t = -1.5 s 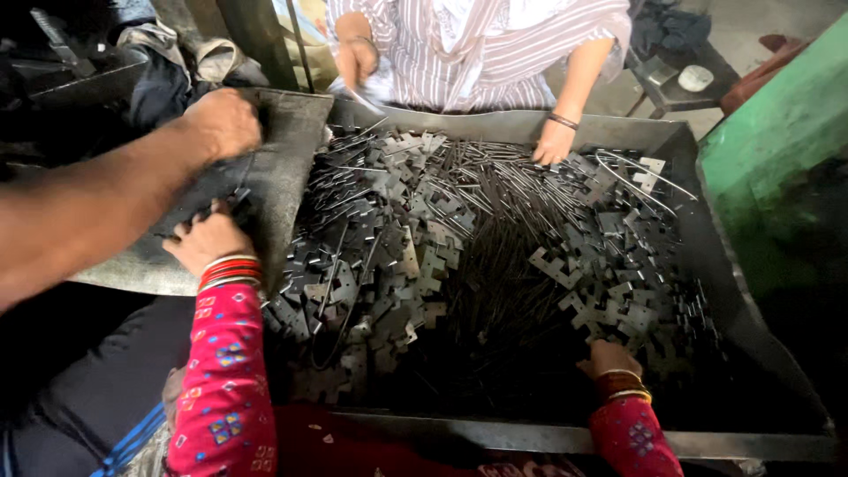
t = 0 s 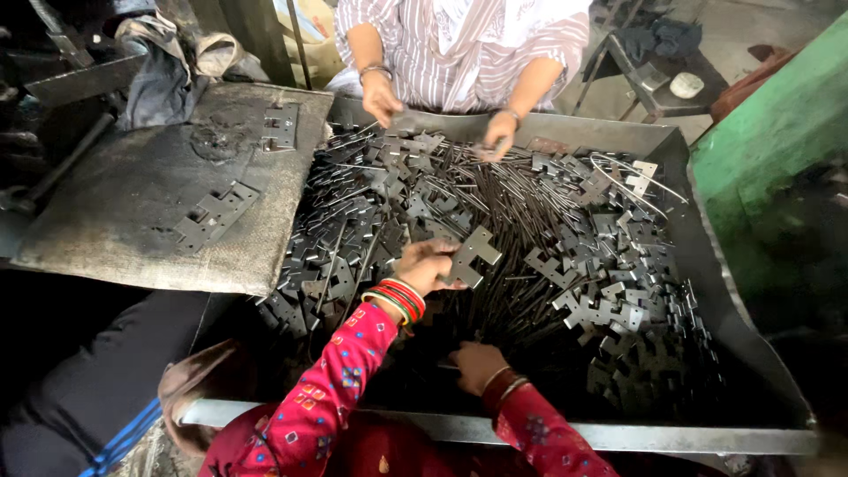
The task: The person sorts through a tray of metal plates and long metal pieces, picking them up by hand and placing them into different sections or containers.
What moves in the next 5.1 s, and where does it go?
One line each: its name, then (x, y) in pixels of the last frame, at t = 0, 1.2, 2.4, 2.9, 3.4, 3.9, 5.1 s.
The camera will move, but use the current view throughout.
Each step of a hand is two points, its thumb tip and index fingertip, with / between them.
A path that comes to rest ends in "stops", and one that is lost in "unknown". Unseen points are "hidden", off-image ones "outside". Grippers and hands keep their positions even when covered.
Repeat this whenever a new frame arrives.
notched metal hinge plate: (473, 256) (272, 162) (212, 215) (212, 215) hidden hidden hidden
notched metal hinge plate: hidden hidden hidden (447, 272) (495, 352) (295, 183) (229, 193)
dark metal hinge plate: hidden hidden (547, 335) (512, 354) (501, 350) (298, 180) hidden
left hand: (449, 263)/(461, 245) (259, 193)/(255, 195) (408, 312)/(408, 311) (429, 267)/(430, 245) (499, 370)/(490, 332) (288, 202)/(283, 183) (257, 204)/(237, 190)
right hand: (458, 374)/(457, 363) (575, 361)/(603, 363) (527, 350)/(518, 345) (499, 371)/(498, 361) (517, 327)/(499, 326) (587, 387)/(589, 366) (583, 341)/(583, 349)

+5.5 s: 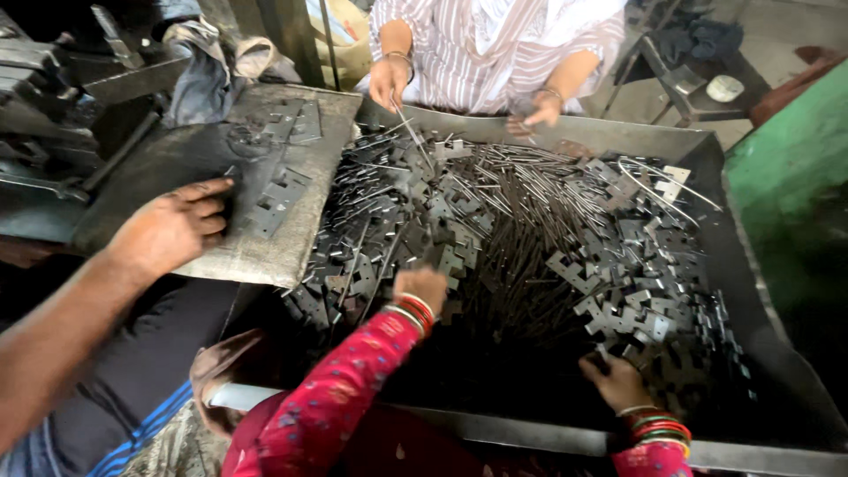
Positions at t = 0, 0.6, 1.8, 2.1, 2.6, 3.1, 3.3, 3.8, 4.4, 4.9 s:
notched metal hinge plate: hidden hidden (508, 302) (474, 226) (221, 195) (279, 202) stops
notched metal hinge plate: hidden hidden hidden hidden hidden hidden hidden (442, 282) (462, 261) (516, 339)
dark metal hinge plate: hidden hidden hidden hidden hidden (612, 304) (650, 349) (521, 338) (565, 320) (521, 338)
left hand: (438, 285)/(436, 288) (476, 300)/(478, 289) (496, 311)/(495, 296) (449, 245)/(455, 222) (237, 204)/(236, 188) (438, 255)/(427, 252) (441, 312)/(440, 315) (461, 306)/(444, 304) (463, 248)/(464, 246) (519, 350)/(513, 324)
right hand: (581, 362)/(592, 357) (573, 382)/(580, 370) (533, 339)/(535, 323) (601, 342)/(611, 353) (598, 320)/(624, 335) (593, 302)/(598, 304) (712, 338)/(664, 316) (511, 345)/(519, 331) (549, 320)/(551, 315) (542, 321)/(510, 320)

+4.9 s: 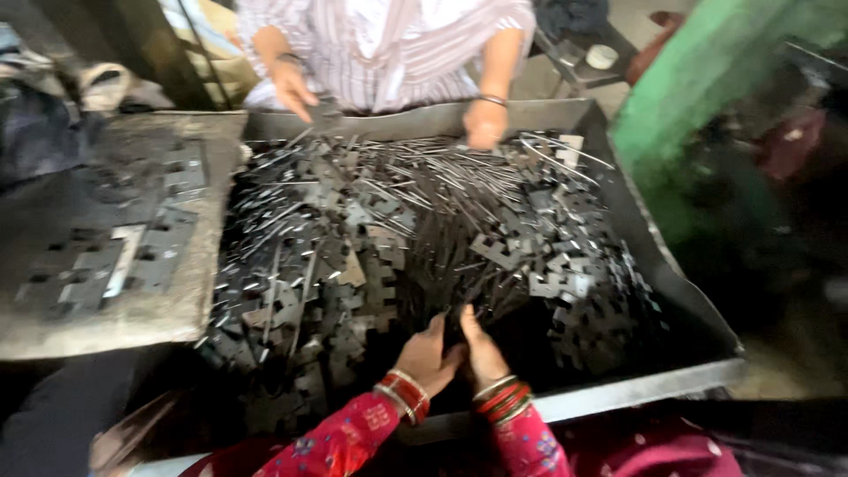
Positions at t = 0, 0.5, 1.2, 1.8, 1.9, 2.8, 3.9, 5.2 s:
notched metal hinge plate: (452, 330) (405, 260) (167, 255) (167, 255) (167, 255) (167, 255) hidden hidden
dark metal hinge plate: (457, 327) (405, 259) (156, 254) (156, 254) (156, 254) (156, 254) hidden hidden
notched metal hinge plate: hidden hidden hidden hidden hidden (431, 299) (452, 298) (161, 245)
dark metal hinge plate: hidden hidden hidden (591, 318) (615, 334) (559, 316) (450, 298) (151, 244)
left hand: (454, 342)/(443, 318) (387, 287)/(394, 258) (275, 243)/(248, 223) (385, 302)/(384, 297) (379, 302)/(379, 296) (413, 264)/(418, 265) (442, 317)/(438, 297) (323, 265)/(322, 261)
right hand: (470, 308)/(441, 315) (546, 360)/(544, 305) (537, 354)/(545, 315) (628, 305)/(615, 309) (659, 325)/(609, 303) (529, 320)/(540, 321) (548, 302)/(568, 293) (544, 305)/(548, 292)

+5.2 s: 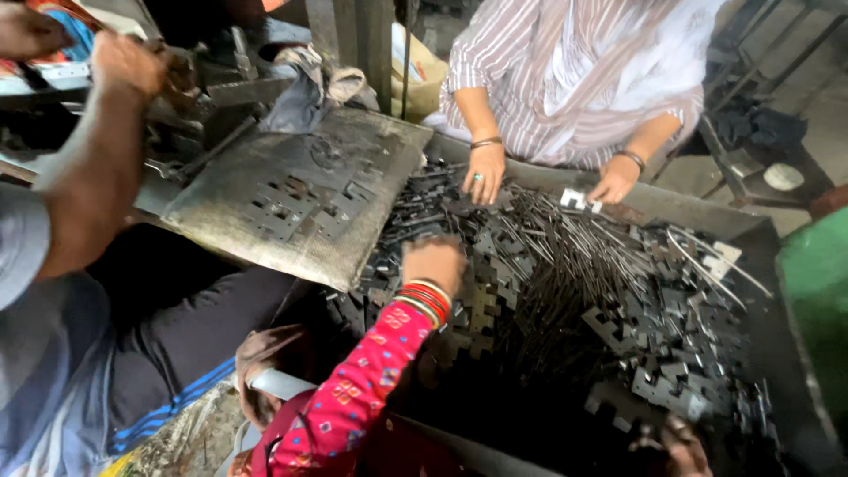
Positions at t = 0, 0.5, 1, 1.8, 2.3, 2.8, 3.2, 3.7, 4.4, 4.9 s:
notched metal hinge plate: hidden hidden (486, 312) (554, 349) (459, 238) (337, 218) (337, 218) (337, 218) hidden hidden
dark metal hinge plate: hidden outside (653, 449) (597, 410) (459, 238) (328, 215) (328, 215) (328, 215) hidden hidden
notched metal hinge plate: hidden hidden hidden hidden hidden hidden hidden (484, 306) (502, 328) (522, 296)
dark metal hinge plate: hidden hidden hidden hidden hidden hidden (647, 395) (635, 392) (617, 388) (522, 296)
left hand: (452, 272)/(451, 269) (478, 344)/(476, 344) (500, 335)/(502, 328) (554, 365)/(556, 338) (457, 253)/(461, 230) (429, 231)/(419, 217) (480, 340)/(480, 343) (487, 336)/(490, 329) (519, 299)/(511, 300) (499, 309)/(512, 284)
right hand: (653, 398)/(661, 387) (689, 461)/(678, 437) (532, 432)/(526, 422) (613, 400)/(585, 385) (625, 393)/(643, 395) (644, 384)/(634, 358) (672, 389)/(667, 381) (519, 421)/(516, 408) (607, 387)/(594, 378) (577, 388)/(595, 374)

